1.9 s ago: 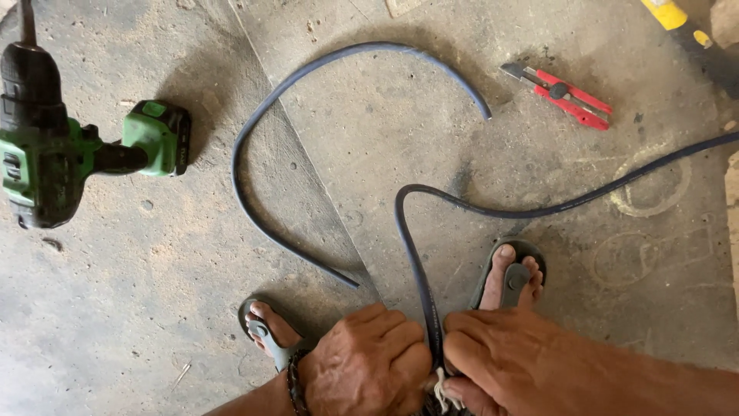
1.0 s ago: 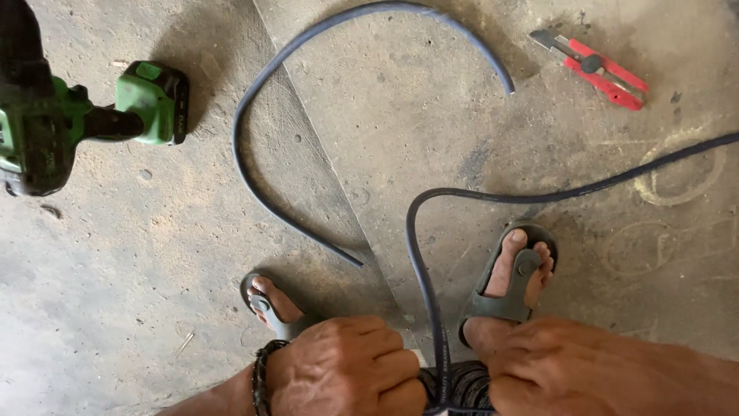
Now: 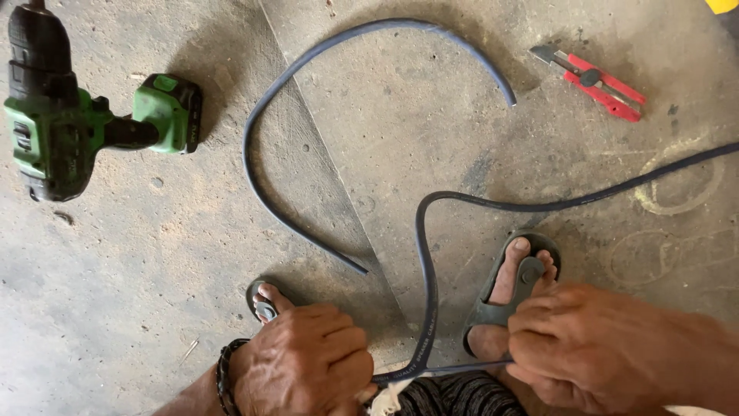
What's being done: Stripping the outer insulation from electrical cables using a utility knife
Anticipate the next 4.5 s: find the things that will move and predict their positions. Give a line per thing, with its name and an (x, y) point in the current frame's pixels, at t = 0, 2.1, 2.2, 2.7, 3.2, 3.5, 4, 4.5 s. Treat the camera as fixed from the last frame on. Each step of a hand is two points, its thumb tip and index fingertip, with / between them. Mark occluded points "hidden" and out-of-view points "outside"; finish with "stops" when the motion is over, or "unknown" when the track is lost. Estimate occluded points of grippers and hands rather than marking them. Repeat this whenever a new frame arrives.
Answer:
long blue cable sheath: (445, 195) (506, 213) (510, 209) (554, 230) (668, 231) (540, 192) (456, 149) (530, 145)
white inner wire core: (389, 396) hidden hidden (527, 352) (493, 317) (471, 295) (432, 254) (468, 212)
small strip of blue insulation: (468, 367) (535, 209) stops
left hand: (376, 379)/(346, 381) (354, 371)/(377, 375) (345, 326)/(365, 326) (375, 364)/(395, 392) (434, 71)/(470, 107) outside/(347, 19) outside (471, 140)/(482, 126)
right hand: (531, 379)/(539, 373) (527, 409)/(558, 403) outside (560, 378)/(586, 365) (486, 191)/(467, 185) (414, 178)/(423, 168) (454, 314)/(471, 294) (507, 217)/(517, 211)

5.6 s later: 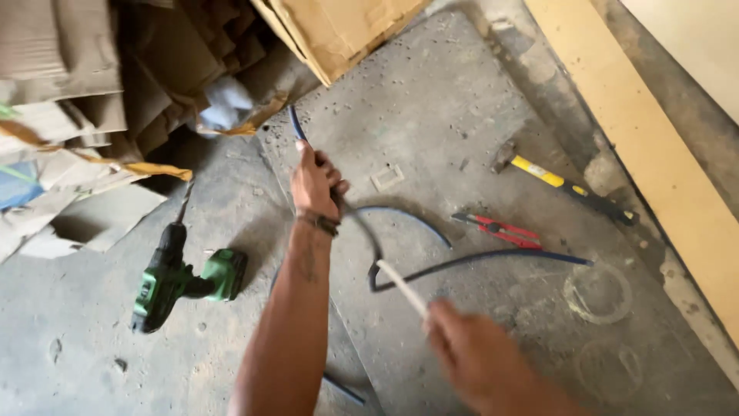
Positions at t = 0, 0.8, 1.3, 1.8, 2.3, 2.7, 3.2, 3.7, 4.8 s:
long blue cable sheath: (387, 285) (416, 243) (373, 279) (410, 305) (370, 237) (366, 263) (375, 240) (354, 237) (361, 237)
white inner wire core: (404, 289) (358, 246) (375, 318) (467, 237) (365, 248) (386, 307) (448, 237) (368, 262) (437, 234)
left hand: (297, 146)/(316, 168) (303, 175)/(321, 189) (270, 157)/(286, 167) (395, 210)/(409, 232) (308, 168)/(333, 183) (331, 202)/(305, 187) (353, 197)/(370, 225) (300, 162)/(317, 173) (307, 186)/(331, 202)
right hand: (424, 339)/(427, 328) (361, 258)/(372, 265) (397, 362)/(410, 355) (405, 273)/(407, 253) (374, 268)/(380, 276) (401, 348)/(413, 343) (379, 259)/(383, 273) (373, 280)/(381, 296) (377, 260)/(383, 264)

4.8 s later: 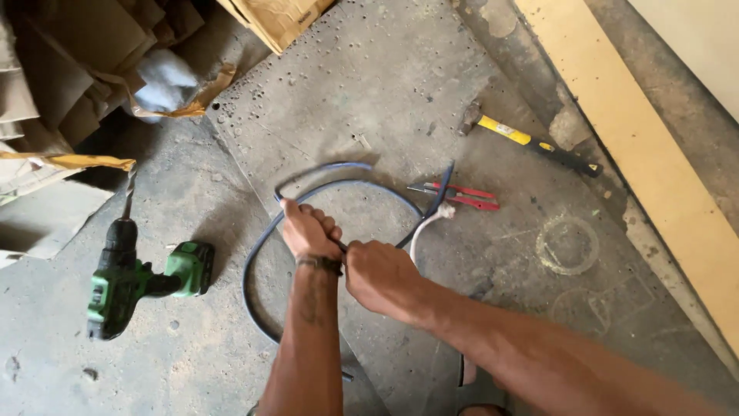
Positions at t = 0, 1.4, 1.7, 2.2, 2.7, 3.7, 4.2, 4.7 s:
long blue cable sheath: (339, 245) (279, 197) (272, 175) (302, 185) (273, 192) (308, 183) (270, 174) (255, 155)
white inner wire core: (417, 237) (384, 327) (353, 247) (383, 326) (382, 336) (409, 328) (381, 332) (373, 310)
left hand: (280, 196)/(306, 211) (286, 178)/(317, 198) (287, 153)/(314, 171) (302, 180)/(336, 188) (278, 185)/(310, 200) (342, 195)/(369, 209) (287, 170)/(310, 185) (268, 166)/(289, 175)
right hand: (357, 268)/(364, 271) (350, 259)/(359, 260) (352, 258)/(361, 269) (393, 252)/(396, 270) (349, 243)/(357, 257) (391, 245)/(392, 252) (346, 241)/(361, 255) (391, 341)/(401, 336)

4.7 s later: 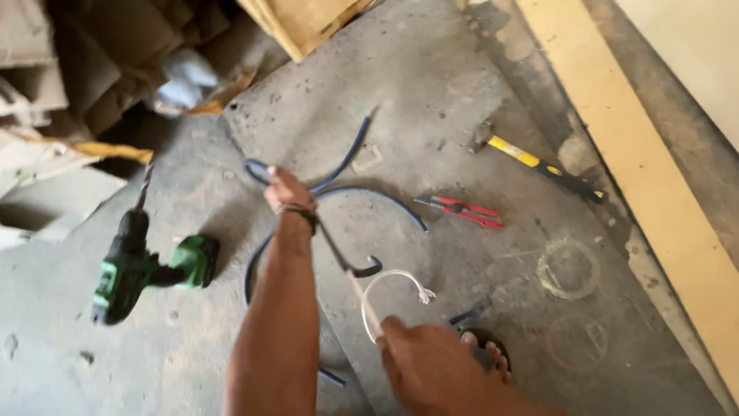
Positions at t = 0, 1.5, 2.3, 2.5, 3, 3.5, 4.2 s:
long blue cable sheath: (256, 168) (291, 139) (314, 147) (306, 145) (241, 144) (293, 132) (302, 132)
white inner wire core: (368, 324) (396, 341) (404, 357) (383, 350) (421, 372) (440, 363) (454, 357)
left hand: (269, 178)/(289, 187) (313, 172)/(330, 188) (318, 207)/(324, 205) (328, 222)/(304, 209) (220, 173)/(243, 187) (291, 175)/(306, 180) (407, 255)/(413, 246)
right hand: (386, 355)/(396, 350) (410, 315)/(410, 317) (374, 292)/(384, 298) (394, 345)/(400, 345) (502, 349)/(494, 350) (498, 264)/(483, 273) (474, 268)/(461, 259)

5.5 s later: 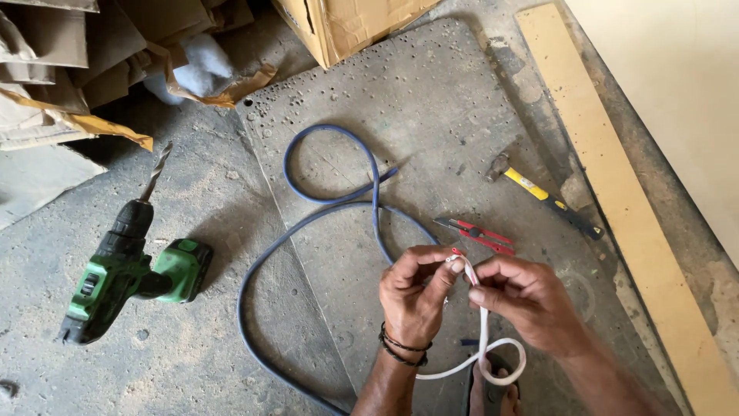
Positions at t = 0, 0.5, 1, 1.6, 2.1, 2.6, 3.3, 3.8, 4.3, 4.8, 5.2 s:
shorter blue cable: (281, 239) (281, 239) (281, 239) (281, 239) (281, 239) (281, 239) (281, 239) (281, 239) (281, 239) (281, 239) (255, 264)
white inner wire core: (497, 343) (498, 347) (493, 348) (504, 300) (475, 302) (490, 286) (480, 288) (495, 295) (513, 289) (568, 303) (568, 303)
red utility knife: (477, 233) (477, 233) (477, 233) (477, 233) (477, 233) (477, 233) (477, 233) (477, 233) (477, 233) (477, 233) (458, 251)
left hand: (458, 267)/(453, 257) (462, 267)/(458, 257) (472, 267)/(470, 265) (402, 205)/(407, 208) (270, 218)/(236, 204) (445, 302)/(452, 313) (413, 316)/(421, 309) (404, 323)/(410, 317) (430, 322)/(438, 298) (313, 327)/(319, 320) outside
right hand: (474, 297)/(468, 288) (470, 294)/(469, 291) (482, 283)/(476, 276) (506, 297)/(497, 278) (547, 322)/(547, 322) (523, 309)/(518, 304) (571, 276)/(571, 279) (635, 287)/(637, 287) (645, 352)/(649, 377) (509, 288)/(501, 267) (468, 266)/(459, 237)

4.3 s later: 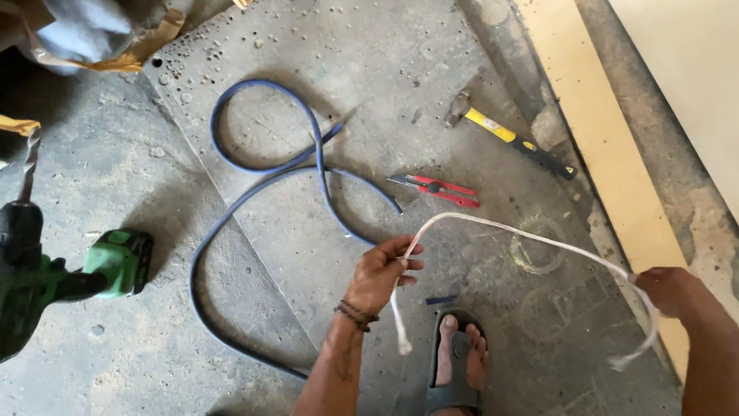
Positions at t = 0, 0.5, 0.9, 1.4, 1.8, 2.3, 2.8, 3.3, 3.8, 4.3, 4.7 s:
shorter blue cable: (229, 211) (229, 211) (219, 221) (210, 210) (240, 199) (249, 212) (239, 228) (231, 225) (242, 213) (237, 214) (250, 215)
white inner wire core: (497, 224) (554, 235) stops
red utility knife: (436, 188) (436, 188) (422, 187) (440, 255) (472, 349) outside outside outside outside outside outside
left hand: (407, 266)/(416, 240) (290, 279)/(296, 272) (288, 381)/(300, 363) (327, 282)/(335, 253) (375, 264)/(381, 236) (382, 251)/(395, 232) (386, 266)/(403, 252) (389, 276)/(403, 258) (386, 270)/(399, 255) (374, 269)/(390, 257) (378, 265)/(395, 252)
right hand: (636, 275)/(638, 299) (493, 223)/(486, 201) (451, 203)/(440, 173) (460, 274)/(455, 259) (457, 300)/(442, 244) (443, 324)/(449, 253) (437, 330)/(437, 268) (429, 328)/(429, 270) (424, 334)/(421, 271) (421, 333)/(418, 273) (424, 335)/(430, 275)

